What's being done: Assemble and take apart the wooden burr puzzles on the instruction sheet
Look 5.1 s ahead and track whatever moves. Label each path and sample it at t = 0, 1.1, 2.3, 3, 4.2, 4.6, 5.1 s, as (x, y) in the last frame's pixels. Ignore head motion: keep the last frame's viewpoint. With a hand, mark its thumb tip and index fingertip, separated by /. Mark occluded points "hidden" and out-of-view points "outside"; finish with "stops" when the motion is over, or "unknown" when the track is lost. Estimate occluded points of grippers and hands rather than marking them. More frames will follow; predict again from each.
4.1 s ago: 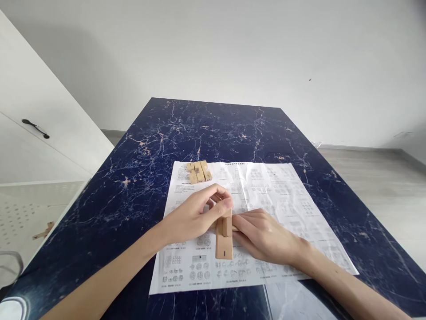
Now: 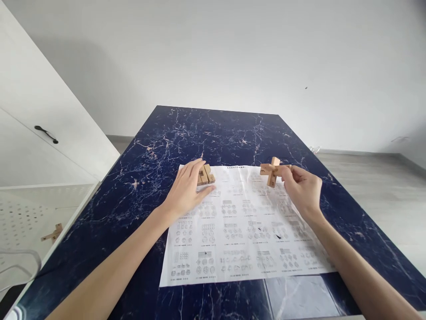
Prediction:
flat slotted wooden slat marked 1: (273, 172) (289, 179) (288, 187) stops
flat slotted wooden slat marked 2: (275, 170) (292, 176) (291, 185) stops
flat notched wooden slat marked 3: (272, 170) (289, 176) (291, 186) stops
notched wooden block marked 1: (199, 176) (201, 180) (197, 225) (197, 208) (179, 185) (185, 185) (189, 197)
notched wooden block marked 2: (204, 174) (207, 179) (206, 221) (205, 202) stops
notched wooden block marked 3: (210, 173) (214, 178) (219, 215) (223, 197) (224, 190) stops
left hand: (214, 187)/(208, 162) (217, 187)/(210, 164) (225, 239)/(216, 196) (207, 230)/(203, 199) (186, 182)/(191, 182) (185, 182)/(192, 191) (199, 199)/(190, 202)
right hand: (284, 170)/(286, 184) (308, 173)/(309, 194) (211, 209)/(211, 206) (221, 197)/(216, 193) (229, 193)/(218, 186) (228, 192)/(222, 192) (230, 191)/(225, 193)

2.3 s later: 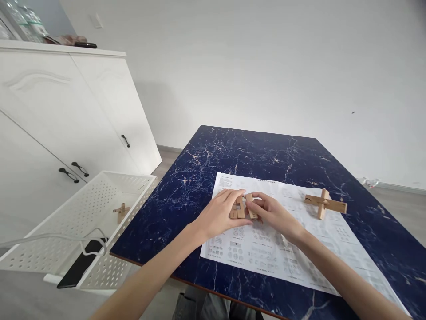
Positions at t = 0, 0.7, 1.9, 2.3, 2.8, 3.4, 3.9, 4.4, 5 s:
notched wooden block marked 1: (234, 210) (232, 200) (223, 179) (226, 180) (229, 189) (236, 191) (239, 188) (247, 199) (249, 202)
notched wooden block marked 2: (242, 208) (240, 196) stops
notched wooden block marked 3: (252, 207) (255, 195) (256, 189) (257, 188) (258, 187) (249, 196) (251, 196) (248, 203) (250, 201)
left hand: (255, 227)/(250, 193) (239, 220)/(237, 196) (228, 177)/(230, 179) (227, 177)/(230, 186) (236, 192)/(228, 194) (242, 197)/(236, 200) (246, 193)/(245, 200) (252, 212)/(252, 194) (253, 219)/(256, 198)
right hand: (246, 200)/(244, 202) (254, 195)/(248, 194) (261, 192)/(251, 188) (261, 192)/(254, 193) (263, 190)/(257, 193) (255, 198)/(248, 201) (256, 198)/(252, 201) (252, 208)/(251, 200) (254, 203)/(252, 197)

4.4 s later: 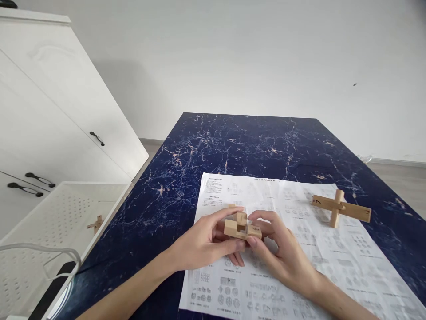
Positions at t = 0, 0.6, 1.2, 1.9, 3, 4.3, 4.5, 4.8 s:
notched wooden block marked 1: (241, 227) (244, 235) (242, 244) (238, 224) (224, 205) (240, 235) (244, 245) (242, 242)
notched wooden block marked 2: (232, 217) (232, 217) (232, 217) hidden (243, 221) (244, 234) (246, 243) (247, 246)
notched wooden block marked 3: (242, 231) (245, 231) (243, 232) (239, 216) (222, 199) (240, 226) (244, 234) (238, 241)
left hand: (250, 248)/(247, 210) (251, 261)/(253, 222) (241, 230)/(249, 225) (256, 252)/(244, 216) (241, 222)/(227, 196) (255, 269)/(248, 217) (258, 282)/(253, 225) (250, 265)/(250, 220)
right hand: (248, 236)/(246, 221) (251, 231)/(248, 218) (248, 229)/(246, 243) (256, 217)/(248, 222) (242, 236)/(242, 225) (253, 232)/(245, 224) (256, 240)/(256, 252) (252, 229)/(264, 261)

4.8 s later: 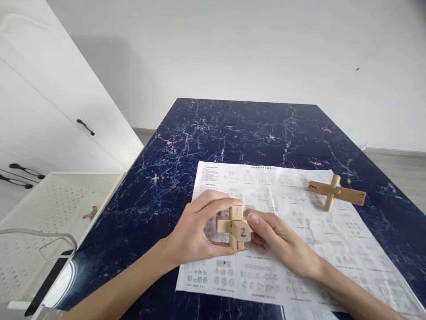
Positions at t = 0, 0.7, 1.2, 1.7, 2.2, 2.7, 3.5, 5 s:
notched wooden block marked 1: (236, 227) (307, 213) (350, 218) (346, 215) stops
notched wooden block marked 2: (242, 231) (303, 212) (350, 217) (345, 216) stops
notched wooden block marked 3: (232, 226) (309, 214) (354, 218) (349, 217) stops
left hand: (245, 249)/(245, 205) (232, 221)/(236, 203) (234, 221)/(240, 208) (223, 190)/(222, 185) (216, 184)/(213, 184) stops
right hand: (247, 214)/(259, 244) (323, 216)/(339, 249) (370, 232)/(370, 259) (313, 245)/(318, 270) (302, 245)/(307, 265) stops

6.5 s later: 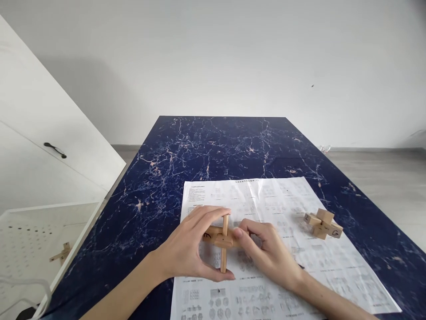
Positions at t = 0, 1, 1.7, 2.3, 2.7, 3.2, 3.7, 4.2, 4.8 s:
flat slotted wooden slat marked 1: (223, 241) (229, 251) (228, 250) (231, 239) (229, 238) (207, 199) (191, 194) stops
flat slotted wooden slat marked 2: (224, 244) (227, 240) (227, 238) (233, 228) (232, 229) (224, 240) (227, 235) (228, 234) (226, 241)
left hand: (233, 284)/(232, 213) (238, 282)/(238, 217) (237, 280)/(239, 215) (235, 277)/(223, 196) (235, 268)/(226, 199) (215, 216)/(199, 178) (202, 205)/(186, 184) (201, 203)/(197, 184) (235, 267)/(235, 215)
right hand: (234, 228)/(251, 250) (236, 235)/(244, 255) (237, 237)/(246, 256) (242, 233)/(246, 252) (240, 236)/(247, 256) (236, 238)/(243, 257) (239, 232)/(246, 252) stops

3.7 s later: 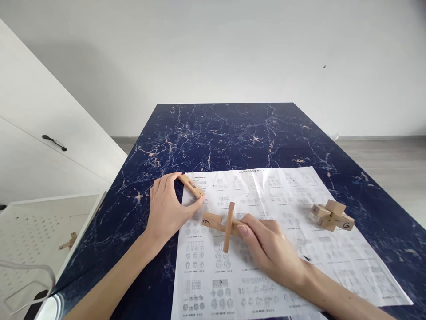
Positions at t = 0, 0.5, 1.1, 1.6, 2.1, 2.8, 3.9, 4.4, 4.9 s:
flat slotted wooden slat marked 2: (228, 228) (229, 226) (228, 235) (224, 231) (215, 220) (183, 189) (187, 194) stops
flat notched wooden slat marked 3: (225, 225) (226, 224) (229, 232) (231, 226) (243, 216) (248, 195) (231, 220) (188, 196) (182, 206)
left hand: (202, 196)/(185, 175) (200, 195)/(196, 174) (237, 260)/(238, 207) (233, 254)/(231, 205) (223, 241)/(219, 193) (201, 199)/(182, 176) (224, 218)/(222, 200) (180, 178)/(184, 190) (177, 182)/(175, 191)
right hand: (242, 224)/(249, 245) (243, 224)/(251, 245) (240, 226)/(251, 246) (243, 220)/(258, 240) (256, 205)/(272, 230) (260, 190)/(270, 217) (244, 217)/(256, 240) (243, 217)/(244, 229) (242, 218)/(244, 230)

